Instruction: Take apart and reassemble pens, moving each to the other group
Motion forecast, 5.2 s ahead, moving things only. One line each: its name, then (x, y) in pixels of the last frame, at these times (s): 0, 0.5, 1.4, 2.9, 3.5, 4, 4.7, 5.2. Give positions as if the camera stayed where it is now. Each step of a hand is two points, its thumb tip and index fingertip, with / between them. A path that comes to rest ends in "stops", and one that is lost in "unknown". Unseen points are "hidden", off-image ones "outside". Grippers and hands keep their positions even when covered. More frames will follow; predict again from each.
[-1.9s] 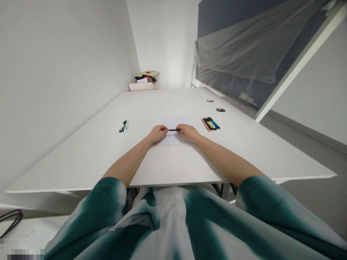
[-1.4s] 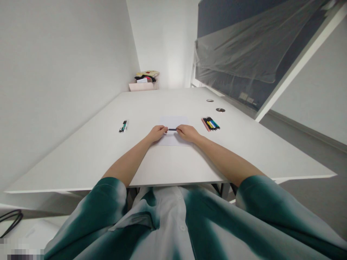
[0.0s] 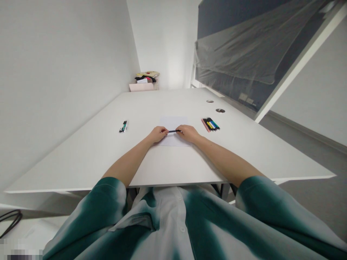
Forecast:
black pen: (174, 131) (175, 130) (176, 125) (192, 121) (186, 123) (186, 124) (185, 124) (177, 126)
left hand: (169, 132)/(168, 135) (167, 131)/(168, 131) (167, 131)/(168, 131) (166, 135)/(167, 132) (166, 135)/(167, 132) (166, 135)/(167, 132) (172, 133)/(173, 130) (168, 131)/(169, 131)
right hand: (177, 132)/(175, 132) (178, 131)/(178, 128) (187, 119)/(183, 120) (185, 126)/(184, 128) (179, 129)/(179, 131) (180, 129)/(180, 131) (175, 130)/(175, 129) (177, 125)/(179, 125)

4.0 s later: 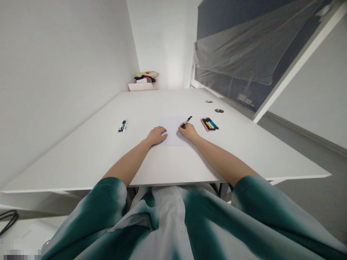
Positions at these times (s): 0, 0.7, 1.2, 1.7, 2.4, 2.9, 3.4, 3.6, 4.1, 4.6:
black pen: (185, 123) (184, 124) (176, 126) (174, 126) (174, 126) (172, 128) (171, 131) (170, 132) (171, 132) (174, 130)
left hand: (166, 135)/(166, 132) (171, 133)/(172, 129) (167, 131)/(168, 131) (165, 131)/(166, 131) (167, 131)/(168, 132) (163, 130)/(164, 130) (164, 131)/(166, 130) (166, 132)/(167, 131) (165, 131)/(167, 131) (165, 132)/(165, 125)
right hand: (179, 129)/(179, 131) (174, 129)/(174, 129) (177, 124)/(178, 124) (185, 121)/(180, 122) (185, 120)/(181, 121) (179, 127)/(179, 128) (175, 135)/(173, 134) (175, 136)/(171, 135) (176, 136)/(171, 134) (178, 134)/(174, 133)

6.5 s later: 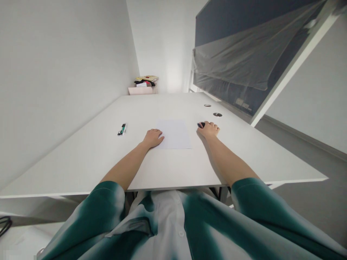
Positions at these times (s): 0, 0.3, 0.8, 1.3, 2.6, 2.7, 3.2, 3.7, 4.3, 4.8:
white pen: (126, 129) (126, 129) (126, 129) (126, 129) (126, 129) (126, 129) (127, 128) (133, 129) (166, 127) (174, 130)
left hand: (163, 137)/(162, 134) (163, 137)/(162, 134) (163, 137)/(162, 134) (163, 136)/(162, 134) (139, 131)/(132, 128) (138, 131)/(132, 128) (134, 132)/(135, 129) (138, 132)/(139, 127) (165, 136)/(169, 128) (166, 136)/(169, 128)
right hand: (199, 127)/(204, 125) (200, 127)/(205, 125) (196, 125)/(197, 121) (180, 135)/(179, 133) (180, 136)/(179, 133) (180, 136)/(179, 133) (180, 136)/(179, 133) (180, 136)/(179, 133) (178, 133)/(176, 128) (176, 132)/(173, 130)

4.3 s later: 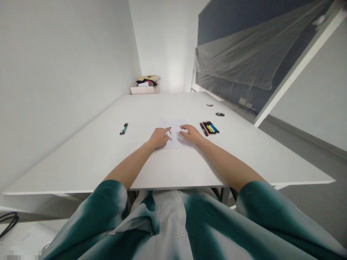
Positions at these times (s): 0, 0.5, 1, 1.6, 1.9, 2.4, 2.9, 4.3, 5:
white pen: (168, 127) (176, 130) stops
left hand: (167, 136)/(171, 128) (168, 136)/(170, 127) (165, 131)/(166, 129) (164, 130)/(163, 129) (164, 130)/(163, 129) (163, 130)/(162, 129) (163, 129)/(163, 130) (163, 129)/(162, 131) (164, 128)/(162, 132)
right hand: (180, 132)/(178, 128) (178, 131)/(175, 130) (180, 130)/(179, 128) (183, 130)/(185, 128) (183, 130)/(185, 129) stops

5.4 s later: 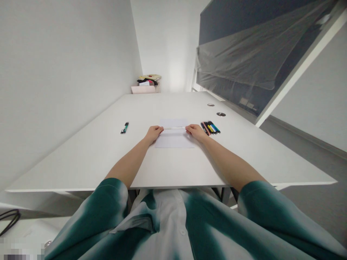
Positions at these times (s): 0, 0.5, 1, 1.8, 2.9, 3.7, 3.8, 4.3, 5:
left hand: (165, 127)/(163, 132) (164, 127)/(163, 132) (164, 126)/(163, 132) (164, 127)/(163, 132) (165, 131)/(168, 129) (169, 127)/(163, 136) (167, 126)/(162, 135) (167, 128)/(166, 127) (169, 132)/(171, 133)
right hand: (183, 127)/(186, 131) (183, 127)/(186, 132) (183, 126)/(186, 132) (183, 126)/(186, 132) (182, 130)/(182, 133) (181, 130)/(181, 131) (181, 129)/(178, 129) (178, 133)/(176, 134) (178, 134)/(175, 129)

